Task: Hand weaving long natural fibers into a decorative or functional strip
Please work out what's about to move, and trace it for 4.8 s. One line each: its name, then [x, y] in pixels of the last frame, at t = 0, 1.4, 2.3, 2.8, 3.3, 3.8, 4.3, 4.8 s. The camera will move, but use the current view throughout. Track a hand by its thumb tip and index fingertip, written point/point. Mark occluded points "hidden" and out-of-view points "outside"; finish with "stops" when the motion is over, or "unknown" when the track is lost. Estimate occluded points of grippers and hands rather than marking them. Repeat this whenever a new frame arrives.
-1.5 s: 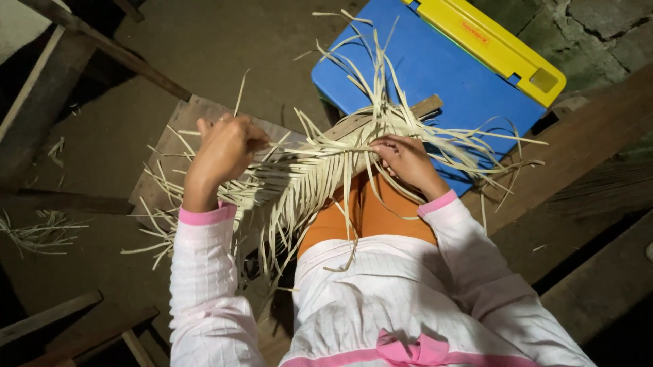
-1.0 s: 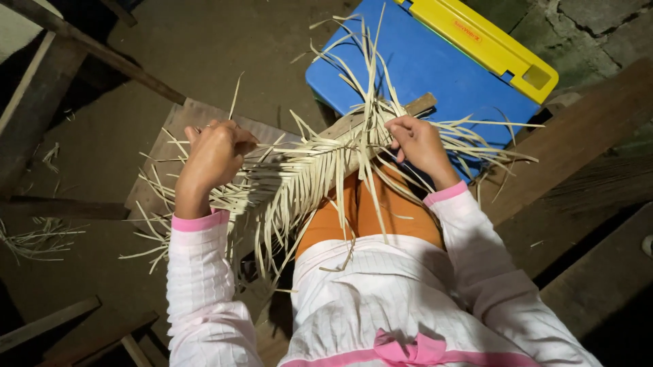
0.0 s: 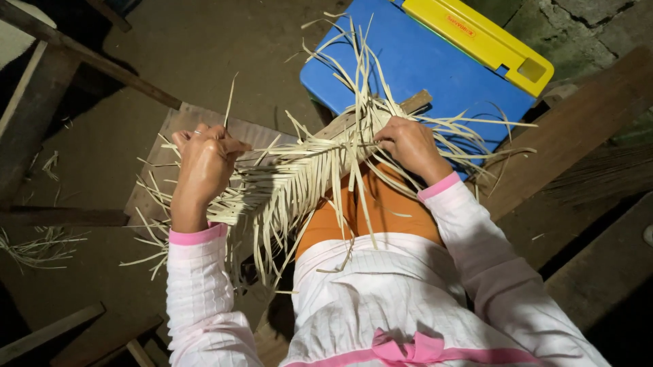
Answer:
left hand: [240, 153]/[247, 154] [331, 142]/[334, 142] [328, 143]/[332, 147] [326, 155]/[333, 139] [346, 143]/[341, 149] [349, 143]/[345, 149] [349, 148]/[346, 153] [347, 151]/[345, 156]
right hand: [380, 145]/[378, 141] [369, 146]/[372, 145] [340, 141]/[344, 128] [349, 136]/[349, 130] [356, 163]/[346, 162] [358, 164]/[353, 165] [355, 158]/[353, 157] [384, 129]/[386, 128]

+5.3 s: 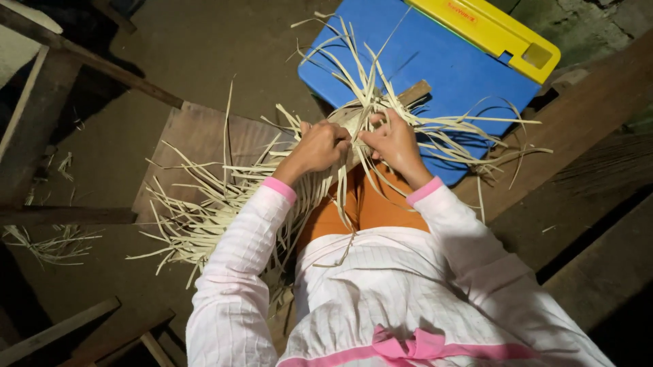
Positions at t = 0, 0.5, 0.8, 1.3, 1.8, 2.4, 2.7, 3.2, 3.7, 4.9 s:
right hand: [361, 136]/[371, 122] [358, 142]/[360, 137] [353, 139]/[355, 141] [359, 158]/[358, 156] [376, 149]/[379, 158] [359, 158]/[359, 152] [381, 119]/[380, 122] [364, 139]/[366, 135] [362, 165]/[363, 157] [373, 146]/[373, 146]

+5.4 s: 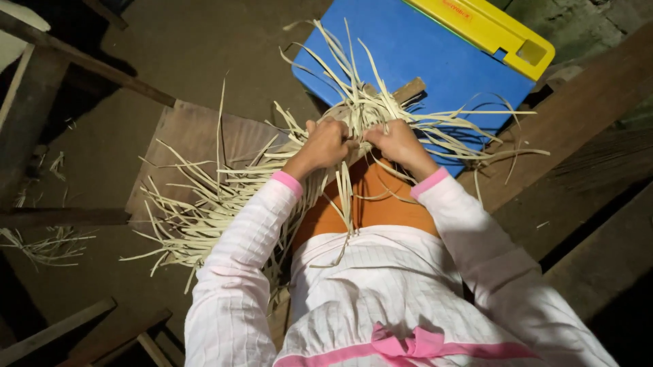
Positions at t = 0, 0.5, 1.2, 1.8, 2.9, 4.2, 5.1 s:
left hand: [353, 145]/[343, 149] [349, 141]/[341, 148] [357, 142]/[347, 147] [359, 143]/[348, 151] [359, 147]/[349, 145] [357, 149]/[354, 148] [368, 147]/[355, 145]
right hand: [367, 129]/[371, 140] [359, 143]/[363, 137] [373, 156]/[371, 148] [369, 159]/[371, 154] [372, 133]/[376, 147] [375, 156]/[371, 158] [370, 133]/[376, 151]

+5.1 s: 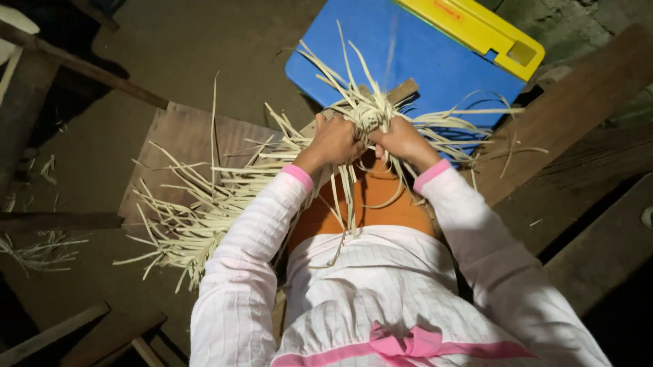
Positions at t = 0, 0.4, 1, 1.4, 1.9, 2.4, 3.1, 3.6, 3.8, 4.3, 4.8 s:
left hand: [364, 149]/[351, 147] [361, 145]/[348, 143] [354, 147]/[352, 145] [353, 148]/[351, 146] [361, 146]/[352, 142] [362, 143]/[352, 144] [355, 140]/[350, 140] [369, 155]/[364, 146] [366, 128]/[366, 130] [364, 79]/[360, 76] [371, 86]/[361, 86]
right hand: [366, 136]/[372, 153] [367, 141]/[372, 135] [365, 162]/[368, 153] [366, 151]/[369, 157] [381, 128]/[382, 127] [375, 139]/[375, 159] [367, 158]/[369, 164] [380, 161]/[376, 161] [378, 175]/[381, 169] [468, 217]/[467, 219] [482, 195]/[491, 200]

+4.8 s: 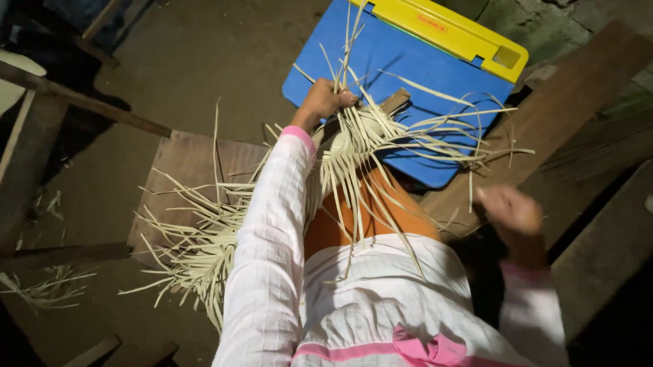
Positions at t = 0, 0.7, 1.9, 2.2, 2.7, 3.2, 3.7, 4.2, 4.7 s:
woven palm fiber strip: [283, 206] [272, 203] [271, 206] [270, 204] [277, 201] [278, 201] [280, 201] [273, 202] [269, 205]
single long palm fiber strand: hidden hidden hidden hidden hidden hidden hidden [466, 118] [481, 97]
left hand: [359, 101]/[350, 101] [369, 117]/[365, 113] [354, 113]/[352, 113] [380, 149]/[368, 145] [373, 157]/[368, 154] [358, 158]/[357, 158] [312, 183]/[313, 183] [284, 175]/[282, 175] [272, 178]/[279, 175]
right hand: [475, 197]/[485, 202] [375, 151]/[379, 156] [383, 158]/[377, 151] [382, 160]/[376, 145] [370, 161]/[368, 154] [370, 156]/[363, 154] [367, 156]/[363, 155] [506, 99]/[488, 114] [486, 87]/[480, 91]

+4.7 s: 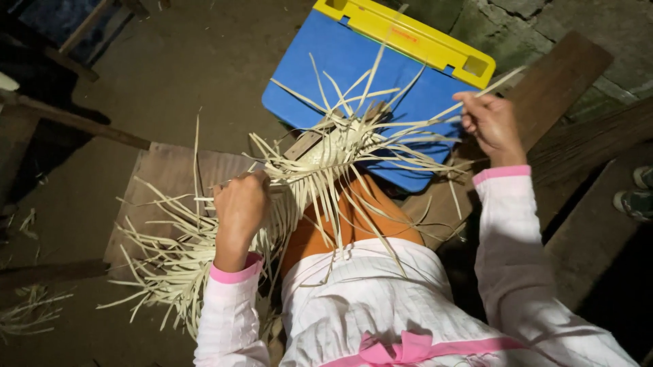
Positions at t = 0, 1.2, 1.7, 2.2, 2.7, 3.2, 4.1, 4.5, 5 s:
woven palm fiber strip: [257, 216] [277, 216] [277, 216] [277, 216] [277, 216] [277, 216] [282, 198] [262, 210] [263, 209]
single long palm fiber strand: [461, 104] [575, 78] [578, 125] [594, 114] [544, 83] [554, 52] [518, 144] [493, 157] [493, 157]
left hand: [260, 189]/[267, 185] [461, 117]/[465, 130] [459, 123]/[468, 132] [453, 137]/[454, 147] [453, 129]/[456, 137] [459, 162]/[460, 127] [312, 184]/[322, 172] [303, 157]/[305, 157] [321, 160]/[321, 160]
right hand: [466, 94]/[461, 98] [528, 83]/[529, 83] [535, 106]/[529, 112] [526, 107]/[520, 108] [522, 113]/[500, 114] [532, 114]/[530, 111] [539, 155]/[557, 144] [382, 157]/[380, 149] [341, 154]/[338, 151]

